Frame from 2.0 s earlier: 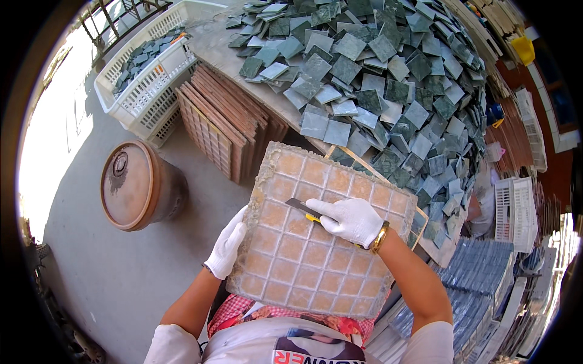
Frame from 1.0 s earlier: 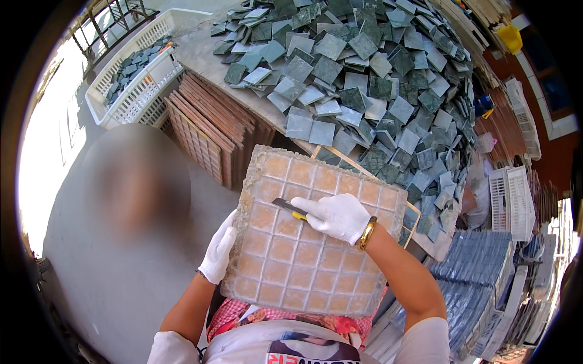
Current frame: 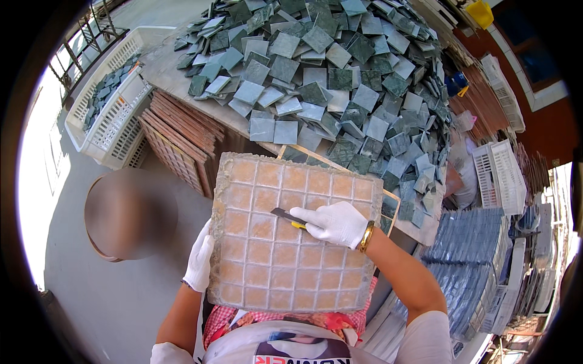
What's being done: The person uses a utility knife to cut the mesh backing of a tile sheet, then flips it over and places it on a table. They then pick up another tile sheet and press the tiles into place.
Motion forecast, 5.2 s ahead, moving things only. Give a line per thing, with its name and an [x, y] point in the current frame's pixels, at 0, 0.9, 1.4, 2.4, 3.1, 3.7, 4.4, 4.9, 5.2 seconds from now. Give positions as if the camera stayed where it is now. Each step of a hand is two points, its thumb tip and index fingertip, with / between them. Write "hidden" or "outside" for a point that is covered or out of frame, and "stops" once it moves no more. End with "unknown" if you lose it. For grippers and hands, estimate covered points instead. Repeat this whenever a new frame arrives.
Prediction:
yellow and black utility knife: [301, 223] [384, 249] [362, 213] [359, 229] [360, 223] [361, 235] [358, 257] [361, 265] [356, 278]
left hand: [210, 235]/[217, 218] [209, 225]/[207, 208] [208, 223]/[204, 207] [211, 225]/[205, 208] stops
right hand: [311, 227]/[296, 211] [383, 248]/[392, 229] [364, 219]/[359, 198] [362, 239]/[352, 217] [365, 230]/[354, 210] [364, 243]/[357, 221] [359, 267]/[354, 245] [363, 274]/[358, 252] [359, 283]/[353, 263]

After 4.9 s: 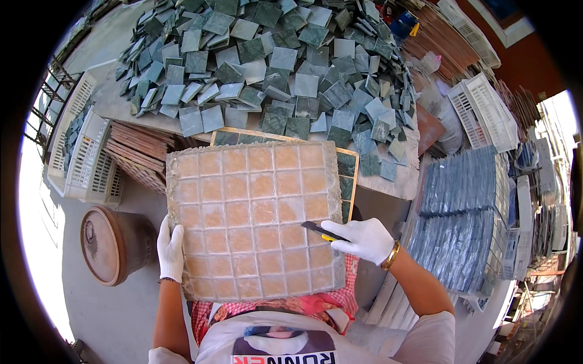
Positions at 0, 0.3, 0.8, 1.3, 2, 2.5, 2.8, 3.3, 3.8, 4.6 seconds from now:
yellow and black utility knife: [331, 235] [329, 251] [329, 247] [324, 263] [319, 266] [302, 275] [318, 268] [328, 271] [333, 254] [332, 255]
right hand: [335, 245]/[325, 222] [334, 256]/[322, 235] [334, 258]/[324, 236] [318, 269]/[319, 243] [313, 274]/[319, 251] [296, 282]/[301, 257] [311, 277]/[317, 253] [322, 276]/[327, 252] [336, 264]/[325, 241] [336, 265]/[324, 245]

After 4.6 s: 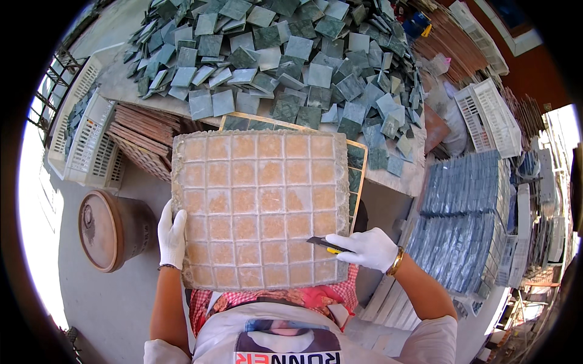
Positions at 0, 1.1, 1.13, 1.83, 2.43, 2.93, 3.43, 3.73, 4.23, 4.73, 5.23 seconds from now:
yellow and black utility knife: [335, 248] [281, 273] [273, 274] [273, 286] [273, 288] [268, 272] [242, 274] [246, 285] [246, 286] [247, 287] [257, 286]
brown square grid mold board: [261, 210] [252, 204] [252, 204] [249, 203] [251, 205] [249, 202] stops
left hand: [181, 212]/[177, 197] [193, 210]/[188, 195] stops
right hand: [339, 258]/[328, 237] [285, 283]/[275, 259] [277, 284]/[266, 260] [277, 294]/[263, 275] [276, 295]/[262, 277] [272, 285]/[258, 261] [247, 283]/[234, 262] [248, 293]/[238, 273] [250, 293]/[237, 276] [251, 294]/[240, 276] [261, 295]/[250, 276]

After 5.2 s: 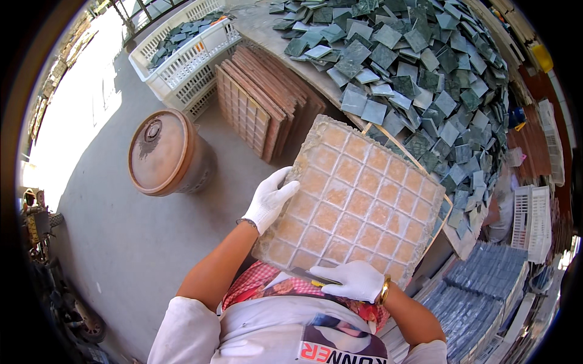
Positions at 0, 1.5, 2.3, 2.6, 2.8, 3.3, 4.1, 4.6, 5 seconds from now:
yellow and black utility knife: [320, 280] [362, 273] [412, 290] [409, 300] [409, 297] [422, 282] [438, 222] [426, 231] [420, 246]
brown square grid mold board: [349, 205] [353, 205] [358, 215] [357, 215] [361, 214] [348, 212] stops
left hand: [297, 185]/[296, 170] [209, 226]/[200, 220] [265, 252]/[251, 214] [277, 260]/[272, 216] [280, 243]/[265, 196] [271, 187]/[264, 156] [272, 191]/[273, 165] stops
right hand: [322, 290]/[314, 269] [356, 281]/[359, 254] [408, 291]/[418, 271] [405, 299]/[417, 281] [405, 295]/[420, 277] [420, 280]/[428, 268] [440, 216]/[441, 221] [426, 227]/[430, 236] [419, 241]/[423, 250]

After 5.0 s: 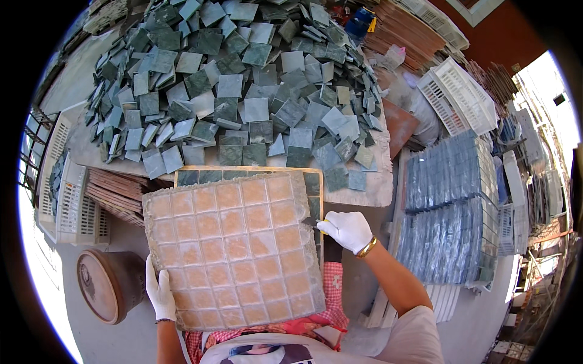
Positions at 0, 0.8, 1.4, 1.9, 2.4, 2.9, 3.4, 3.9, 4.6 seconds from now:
yellow and black utility knife: [324, 227] [324, 221] [344, 232] [322, 220] [328, 248] [327, 223] [330, 241] [329, 228] [356, 264]
left hand: [162, 273]/[151, 253] [162, 272]/[151, 252] [162, 269]/[151, 249] [162, 269]/[150, 249] [161, 273]/[150, 253] [160, 267]/[150, 247] [162, 271]/[152, 250] [160, 267]/[150, 247] [160, 264]/[141, 242]
right hand: [318, 225]/[333, 227] [317, 219]/[332, 223] [341, 220]/[344, 231] [317, 220]/[332, 223] [322, 249]/[336, 247] [320, 220]/[332, 223] [323, 242]/[339, 242] [321, 229]/[335, 230] [355, 250]/[353, 262]

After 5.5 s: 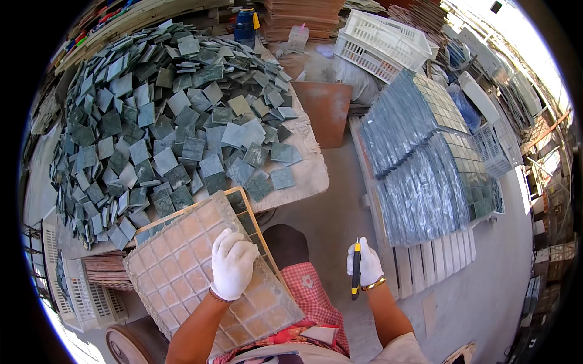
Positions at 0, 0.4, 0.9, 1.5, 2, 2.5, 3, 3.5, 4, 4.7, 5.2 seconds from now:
yellow and black utility knife: [356, 266] [409, 236] [474, 185] [478, 201] stops
brown square grid mold board: [208, 275] [208, 275] [208, 275] [209, 279] [234, 209] [376, 269] [343, 264] [362, 227] [231, 277] [214, 267] [217, 271]
left hand: [253, 255]/[256, 252] [271, 290]/[266, 291] [202, 305]/[197, 313] [160, 309]/[164, 302] [160, 314]/[151, 288] [372, 300]/[379, 294] [206, 277]/[201, 264] [330, 343]/[321, 285] [181, 331]/[185, 305] [175, 301]/[174, 300] [167, 293]/[169, 282]
right hand: [364, 236]/[352, 252] [423, 208]/[406, 214] [472, 175]/[485, 165] [283, 258]/[286, 255] [389, 212]/[362, 202] [431, 283]/[418, 271] [369, 288]/[364, 283] [380, 293]/[366, 274] [340, 288]/[339, 255] [292, 280]/[297, 256] [276, 257]/[272, 246]

